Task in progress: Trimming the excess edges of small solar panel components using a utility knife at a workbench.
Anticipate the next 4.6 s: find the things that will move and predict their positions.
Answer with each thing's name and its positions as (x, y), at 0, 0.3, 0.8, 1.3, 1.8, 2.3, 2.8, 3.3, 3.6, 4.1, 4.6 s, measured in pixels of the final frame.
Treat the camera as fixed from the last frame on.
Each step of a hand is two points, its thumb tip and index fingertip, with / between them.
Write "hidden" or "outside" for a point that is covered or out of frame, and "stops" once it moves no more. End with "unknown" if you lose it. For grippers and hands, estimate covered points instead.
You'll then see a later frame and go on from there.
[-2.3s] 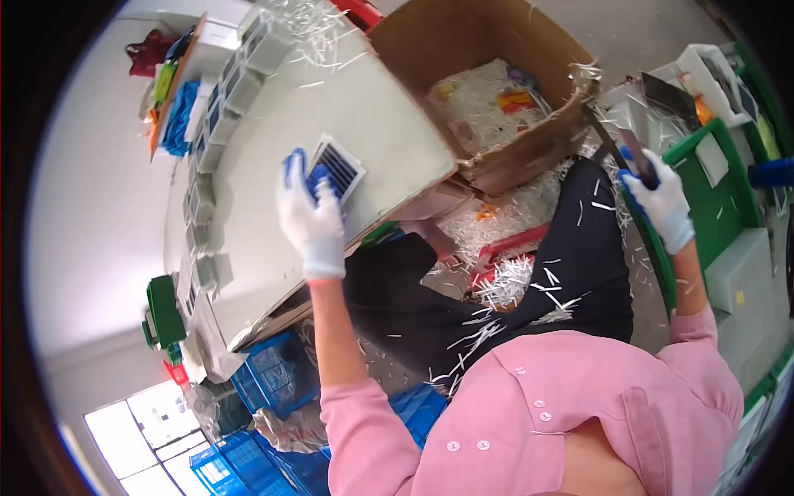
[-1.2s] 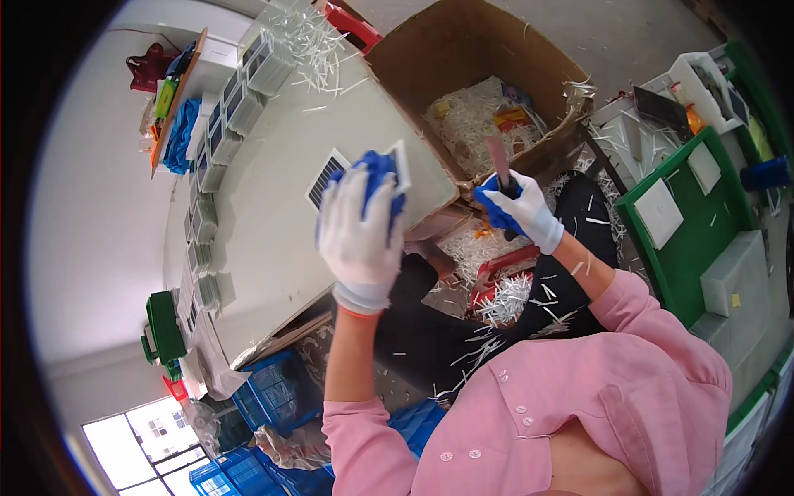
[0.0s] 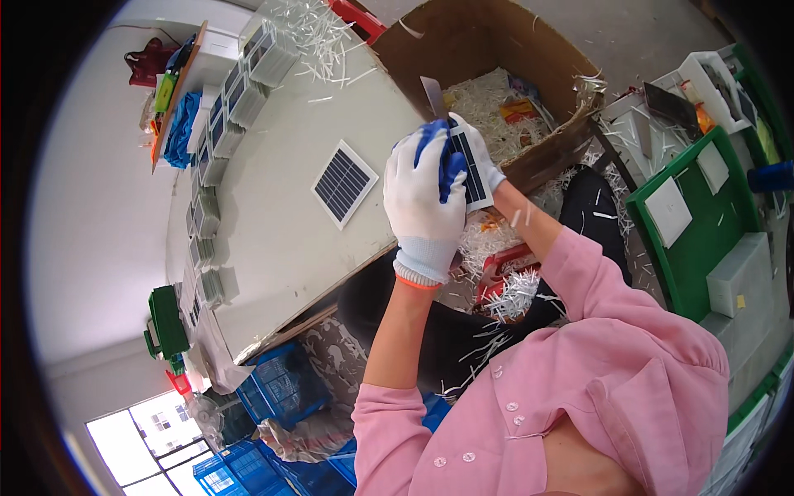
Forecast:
black utility knife: (435, 105) (486, 146) (489, 142) (484, 156) (489, 146) (484, 160) (488, 165) (498, 179) (666, 161) (636, 167) (484, 263)
small solar panel: (464, 170) (469, 165) (477, 152) (465, 172) (472, 152) (463, 171) (461, 159) (482, 168) (655, 185) (666, 213) (666, 213)
small solar panel: (344, 184) (344, 184) (344, 184) (344, 184) (344, 184) (344, 184) (344, 184) (344, 184) (346, 177) (439, 184) (457, 168)
left hand: (446, 171)/(432, 137) (446, 165)/(441, 133) (453, 166)/(444, 131) (439, 165)/(434, 136) (447, 159)/(435, 126) (444, 168)/(434, 138) (440, 164)/(428, 134) (442, 160)/(432, 124) (334, 181)/(324, 154) (411, 181)/(403, 148) (430, 168)/(426, 135)
right hand: (437, 139)/(429, 138) (469, 186)/(467, 184) (443, 164)/(454, 142) (468, 191)/(467, 187) (444, 160)/(450, 141) (468, 192)/(465, 188) (441, 176)/(454, 154) (492, 170)/(482, 140) (652, 188)/(656, 184) (634, 182)/(640, 173) (480, 267)/(485, 258)

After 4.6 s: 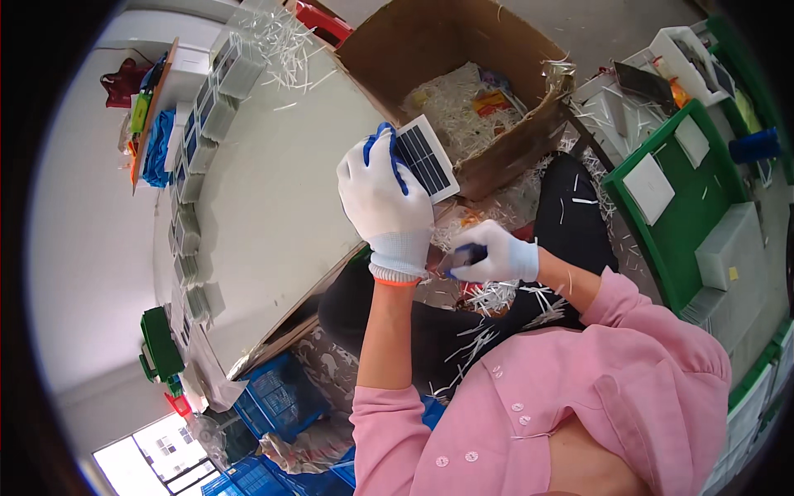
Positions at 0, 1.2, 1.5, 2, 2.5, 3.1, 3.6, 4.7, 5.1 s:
black utility knife: (462, 257) (470, 182) (396, 98) (464, 251) (389, 107) (484, 187) (437, 113) (670, 159) (619, 205)
small solar panel: (422, 161) (429, 159) (439, 166) (429, 158) (438, 167) (432, 161) (441, 161) (652, 191) hidden
left hand: (396, 164)/(390, 131) (410, 162)/(392, 129) (416, 165)/(402, 131) (406, 159)/(395, 127) (413, 167)/(395, 132) (412, 164)/(403, 125) (411, 162)/(408, 128) (356, 204)/(341, 171) (616, 247)/(621, 236)
right hand: (458, 261)/(462, 251) (437, 188)/(440, 164) (411, 129)/(399, 136) (454, 253)/(456, 244) (405, 140)/(400, 141) (456, 214)/(457, 194) (419, 146)/(421, 126) (671, 179)/(680, 158) (624, 182)/(631, 167)

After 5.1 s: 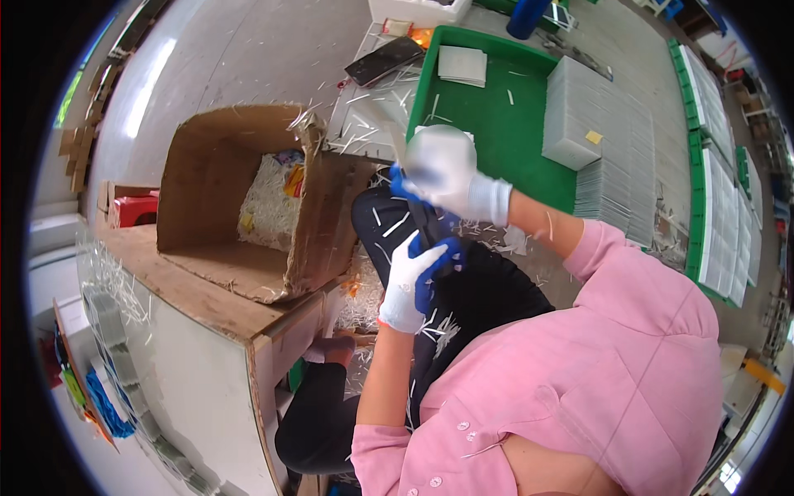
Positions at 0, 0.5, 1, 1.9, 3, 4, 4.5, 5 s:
black utility knife: (418, 205) (387, 174) (395, 172) (391, 203) (373, 219) (302, 449) (341, 390) (293, 415)
stack of white-backed panels: (434, 136) (438, 169) (447, 165) (557, 167) (547, 154) (571, 169) hidden hidden
left hand: (444, 243)/(445, 224) (427, 185)/(425, 187) (430, 190)/(426, 186) (429, 231)/(429, 228) (416, 248)/(412, 237) (350, 450)/(345, 435) (390, 415)/(380, 404) (341, 444)/(318, 423)
right hand: (404, 183)/(406, 158) (420, 151)/(438, 136) (436, 166)/(424, 134) (562, 193)/(561, 146) (549, 167)/(543, 153) (558, 172)/(534, 147) (393, 371)/(350, 341) (312, 449)/(299, 445)

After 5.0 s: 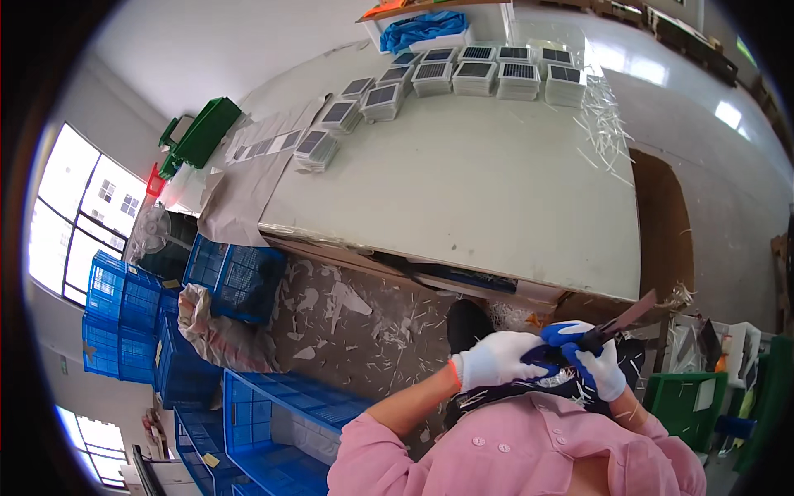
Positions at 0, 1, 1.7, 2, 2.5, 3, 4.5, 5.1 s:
black utility knife: (598, 335) (418, 116) (437, 146) (485, 184) (610, 273) (652, 359) (628, 299) (625, 316)
stack of solar panels: (382, 102) (392, 102) (401, 128) (446, 165) (468, 173) (498, 186) (546, 200) (546, 200)
small solar panel: (381, 95) (383, 92) (384, 109) (429, 136) (481, 168) (560, 207) (697, 302) (693, 302)
left hand: (542, 362)/(549, 338) (383, 133)/(365, 113) (395, 162)/(386, 140) (424, 207)/(417, 175) (459, 160)/(450, 148) (538, 197)/(513, 155) (630, 280)/(643, 261) (632, 275)/(645, 254)
right hand: (572, 348)/(562, 331) (405, 105)/(403, 106) (424, 139)/(426, 141) (469, 186)/(468, 186) (595, 278)/(584, 269) (647, 358)/(640, 342) (615, 298)/(615, 297) (610, 311)/(622, 298)

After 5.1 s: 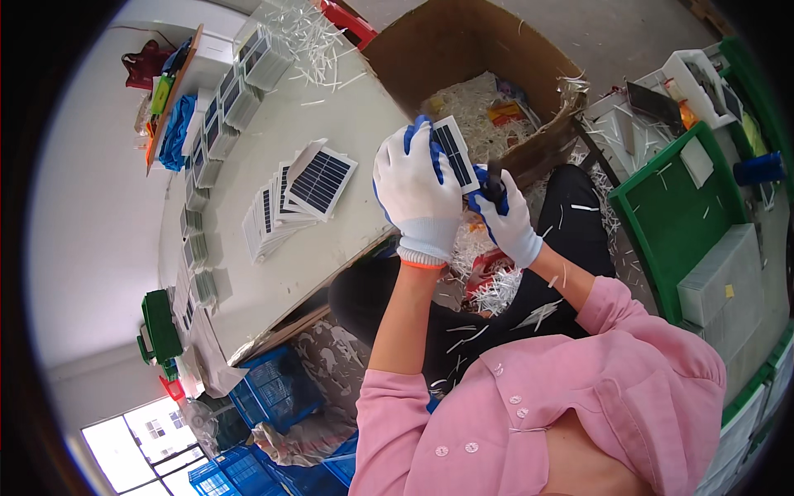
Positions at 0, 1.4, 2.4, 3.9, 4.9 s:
black utility knife: (495, 186) (463, 157) (477, 197) (480, 182) (673, 201)
small solar panel: (449, 156) (443, 159) (451, 167) (444, 164) (631, 202)
left hand: (434, 158)/(424, 124) (427, 158)/(420, 130) (434, 167)/(420, 134) (418, 164)/(411, 122) (539, 187)/(543, 152)
right hand: (470, 199)/(474, 173) (436, 164)/(450, 143) (453, 191)/(461, 172) (462, 168)/(457, 135) (650, 214)/(656, 213)

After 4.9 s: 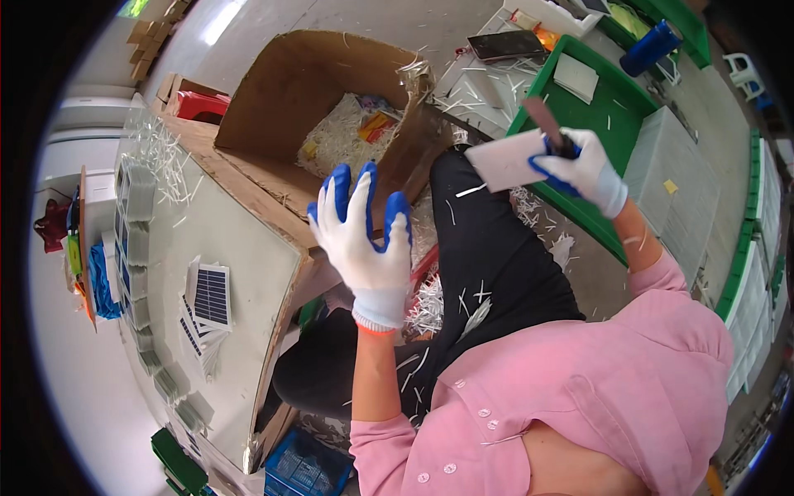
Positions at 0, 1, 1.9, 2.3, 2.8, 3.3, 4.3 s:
black utility knife: (555, 134) (450, 161) (370, 262) (300, 188) (301, 165) (319, 213) (348, 236)
small solar panel: (507, 161) (524, 157) stops
small solar panel: (212, 296) (214, 290) (297, 237) (290, 227) (313, 239) (300, 255) (292, 222)
left hand: (391, 206)/(373, 171) (223, 277)/(205, 261) (283, 233)/(258, 214) (287, 231)/(260, 212) (297, 239)/(280, 217) (284, 254)/(259, 227) (286, 226)/(259, 203)
right hand: (536, 161)/(543, 156) (432, 192)/(425, 178) (356, 295)/(347, 281) (287, 219)/(288, 195) (299, 188)/(298, 182) (317, 217)/(317, 208) (329, 238)/(323, 213)

